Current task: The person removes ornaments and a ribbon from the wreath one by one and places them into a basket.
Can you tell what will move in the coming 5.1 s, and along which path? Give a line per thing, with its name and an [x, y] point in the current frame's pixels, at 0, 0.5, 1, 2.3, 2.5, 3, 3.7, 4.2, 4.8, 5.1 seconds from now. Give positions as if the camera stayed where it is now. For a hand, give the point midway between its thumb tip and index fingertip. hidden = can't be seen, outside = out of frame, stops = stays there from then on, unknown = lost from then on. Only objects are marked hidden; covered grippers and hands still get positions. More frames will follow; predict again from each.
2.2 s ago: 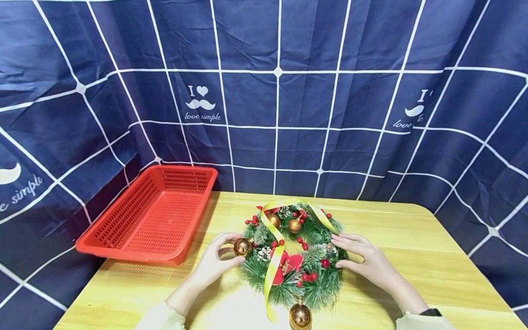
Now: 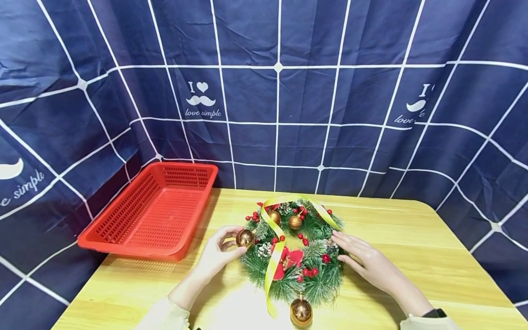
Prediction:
small shiny gold ball ornament: [245, 238] [247, 237] [244, 234] [208, 219] [200, 218] [183, 217] [170, 220] [163, 219] stops
left hand: [251, 241] [252, 239] [250, 236] [210, 221] [203, 220] [185, 221] [172, 223] [164, 222] [162, 218] [164, 216]

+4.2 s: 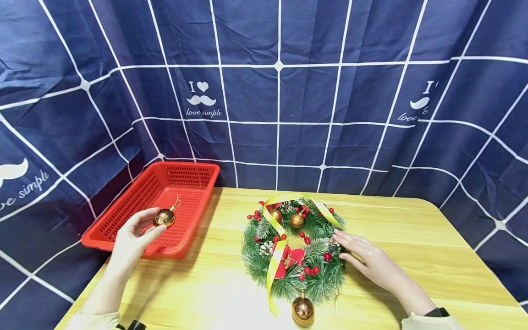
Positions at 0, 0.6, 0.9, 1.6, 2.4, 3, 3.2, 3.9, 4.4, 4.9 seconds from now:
small shiny gold ball ornament: [164, 218] [161, 215] [162, 215] [165, 215] [173, 244] stops
left hand: [166, 221] [164, 217] [166, 215] [171, 214] [168, 211] [184, 211] [195, 216] [242, 240] [272, 269] [287, 286]

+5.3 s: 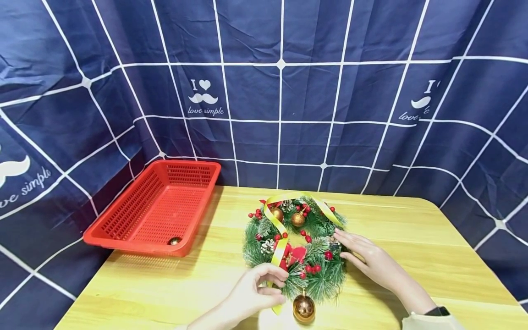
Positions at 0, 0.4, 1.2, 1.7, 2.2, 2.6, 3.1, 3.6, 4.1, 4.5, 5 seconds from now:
left hand: [294, 289] [300, 295] [304, 303] [306, 305] [307, 307] stops

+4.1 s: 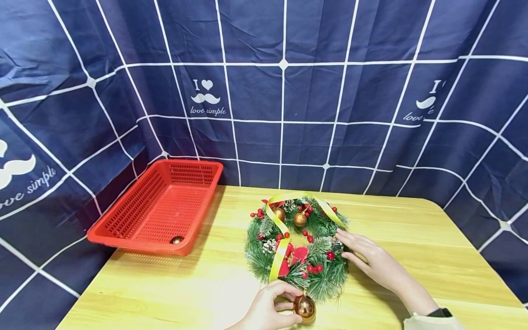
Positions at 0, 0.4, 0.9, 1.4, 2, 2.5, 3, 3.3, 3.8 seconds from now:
large shiny gold ball ornament: [304, 307] [305, 307] [306, 305] [307, 301] [305, 295] [308, 295] [308, 292] [310, 291] [311, 296]
left hand: [310, 309] [310, 310] [312, 308] [312, 303] [309, 297] [311, 295] [312, 290] [313, 289] [315, 294]

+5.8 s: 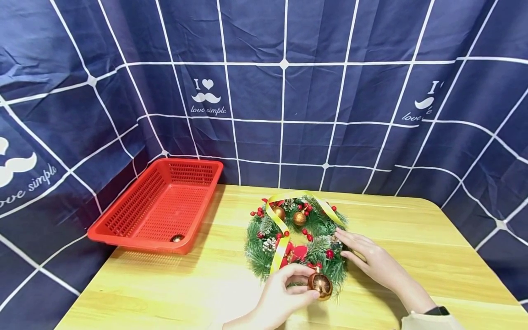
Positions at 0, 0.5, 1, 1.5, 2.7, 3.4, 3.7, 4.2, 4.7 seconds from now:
large shiny gold ball ornament: [320, 286] [316, 275] [312, 273] [306, 273] [252, 249] [227, 244] [214, 240] [195, 233] [180, 218]
left hand: [325, 285] [321, 275] [318, 272] [308, 272] [252, 250] [226, 246] [213, 242] [194, 236] [179, 221]

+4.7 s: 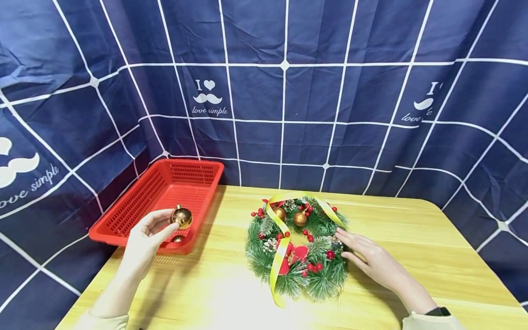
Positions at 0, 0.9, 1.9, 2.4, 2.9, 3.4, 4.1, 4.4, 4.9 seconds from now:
large shiny gold ball ornament: [181, 218] [171, 210] [188, 188] stops
left hand: [180, 221] [171, 209] [171, 209] [182, 206] [220, 203] [266, 201] [289, 201] [288, 206] [288, 213]

